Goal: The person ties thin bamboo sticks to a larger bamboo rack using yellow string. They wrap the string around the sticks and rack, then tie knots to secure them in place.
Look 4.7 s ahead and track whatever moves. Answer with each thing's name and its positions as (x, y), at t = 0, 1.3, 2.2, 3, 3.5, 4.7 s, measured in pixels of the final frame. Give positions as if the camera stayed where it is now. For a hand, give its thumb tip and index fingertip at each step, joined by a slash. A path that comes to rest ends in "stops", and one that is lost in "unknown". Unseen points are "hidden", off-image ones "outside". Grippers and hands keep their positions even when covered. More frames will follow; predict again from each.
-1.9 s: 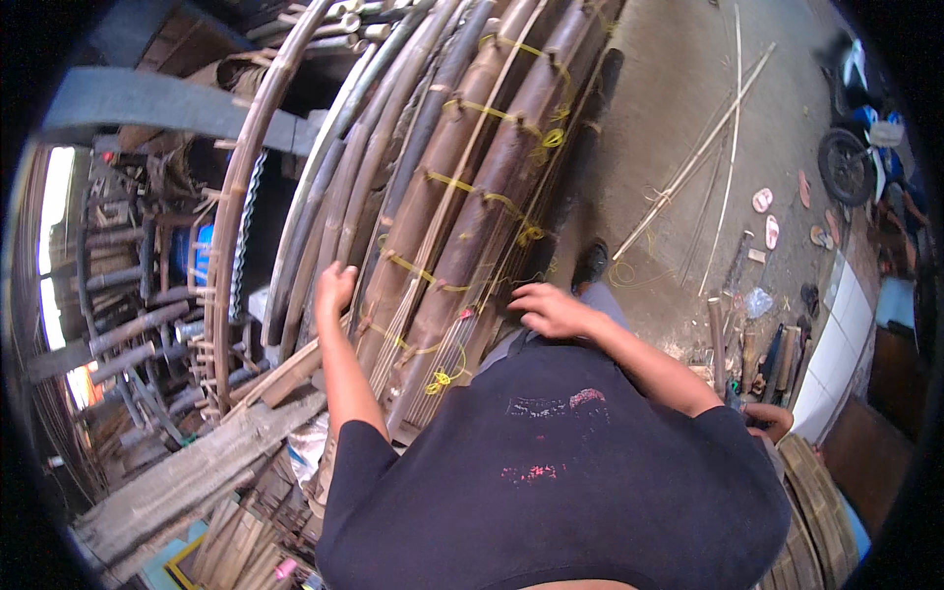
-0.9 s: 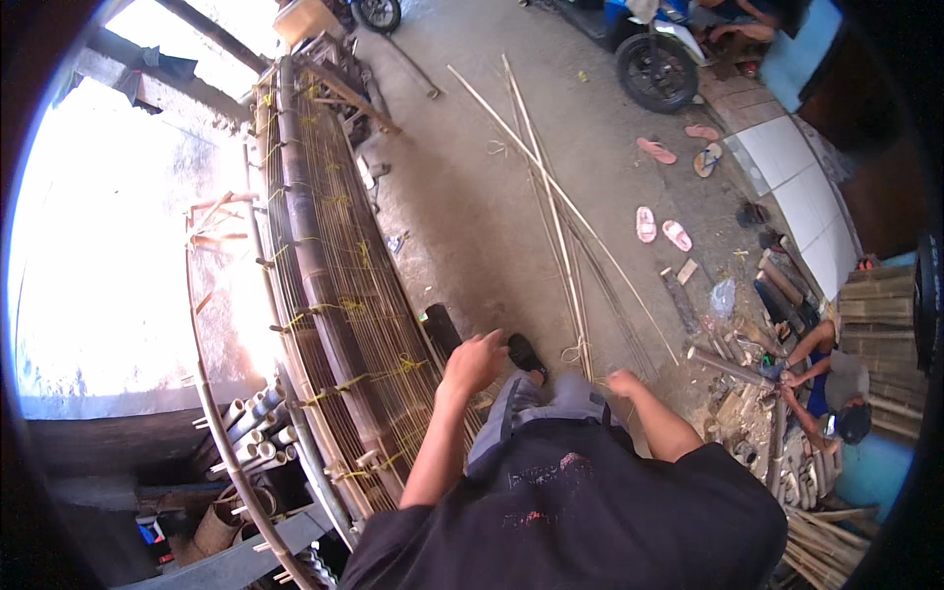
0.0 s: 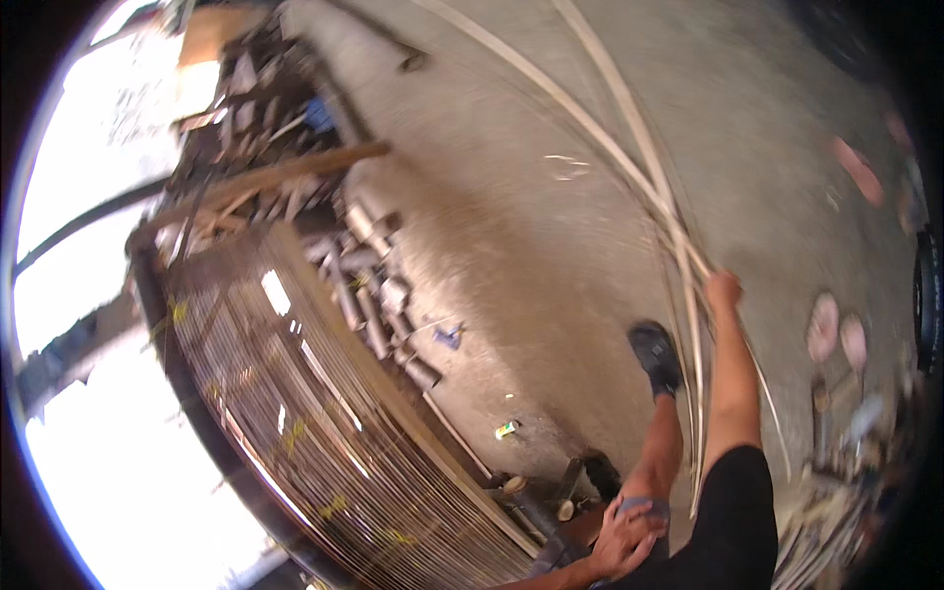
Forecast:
thin bamboo stick: (649, 192) (170, 529) (242, 555) (476, 401) (525, 359) (525, 359)
yellow string: hidden (139, 378) (139, 378) (139, 378) (139, 378) (154, 339)
left hand: (653, 535)/(660, 525) outside outside (212, 494)/(212, 477) (191, 487)/(194, 460) (176, 429)/(197, 431)
right hand: (712, 280)/(720, 279) (200, 575)/(215, 584) outside (608, 580)/(638, 548) (284, 447)/(300, 433) (198, 315)/(198, 307)

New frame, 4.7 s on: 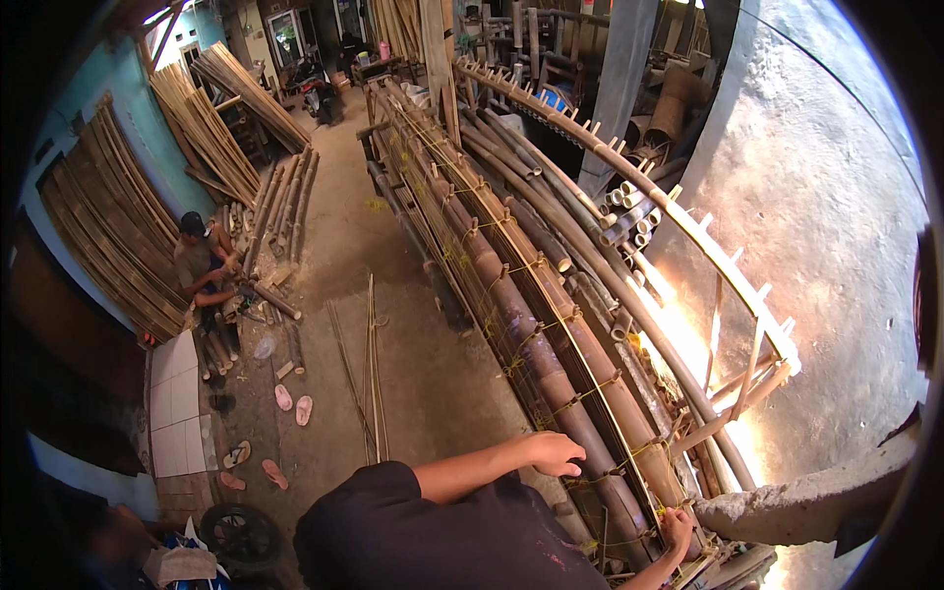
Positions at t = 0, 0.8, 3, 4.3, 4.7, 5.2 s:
yellow string: (649, 528) (694, 558) stops
yellow string: (622, 465) (622, 465) (625, 507) (692, 552) (669, 515) (669, 515)
yellow string: (590, 391) (590, 391) hidden hidden hidden (653, 453)
left hand: (577, 472)/(580, 457) (626, 481)/(636, 476) (699, 502)/(701, 494) (733, 529)/(728, 530) (715, 475)/(718, 465) (610, 454)/(620, 444)
right hand: (670, 508)/(668, 514) (655, 508)/(656, 498) outside (632, 578)/(621, 584) (617, 545)/(627, 549) (639, 455)/(635, 448)

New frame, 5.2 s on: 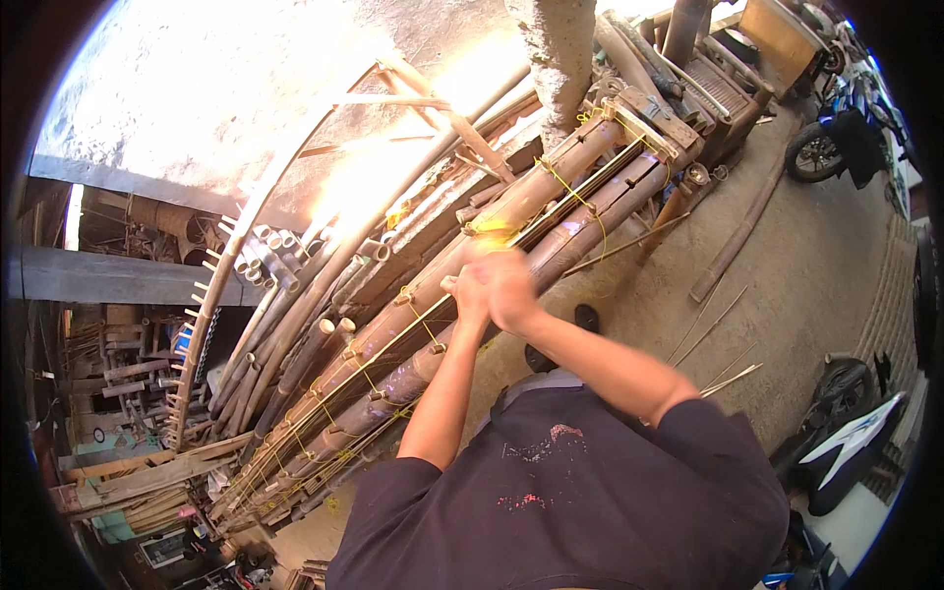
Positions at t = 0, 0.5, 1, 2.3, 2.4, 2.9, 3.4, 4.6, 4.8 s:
yellow string: (488, 240) (513, 276) (507, 276) (489, 261) stops
yellow string: (422, 320) (422, 320) hidden (354, 304) (436, 339) (423, 326) stops
yellow string: (364, 370) (364, 370) (364, 370) (364, 370) (364, 370) (389, 386) (295, 360) (363, 376) (363, 376)
yellow string: (325, 409) (325, 409) (325, 409) (325, 409) (325, 409) (325, 409) (325, 409) (325, 414) (252, 387)
left hand: (504, 272)/(492, 259) (492, 262)/(493, 260) (446, 204)/(446, 198) (425, 311)/(428, 309) (425, 310)/(429, 309) (382, 261)/(385, 262) (373, 354)/(371, 343) (337, 391)/(336, 383) (334, 391)/(334, 383)
right hand: (492, 260)/(486, 266) (495, 312)/(511, 314) (534, 349)/(547, 352) (389, 339)/(411, 348) (429, 393)/(455, 393) (430, 415)/(428, 401) (318, 355)/(330, 351) (347, 415)/(340, 413) (282, 394)/(290, 389)

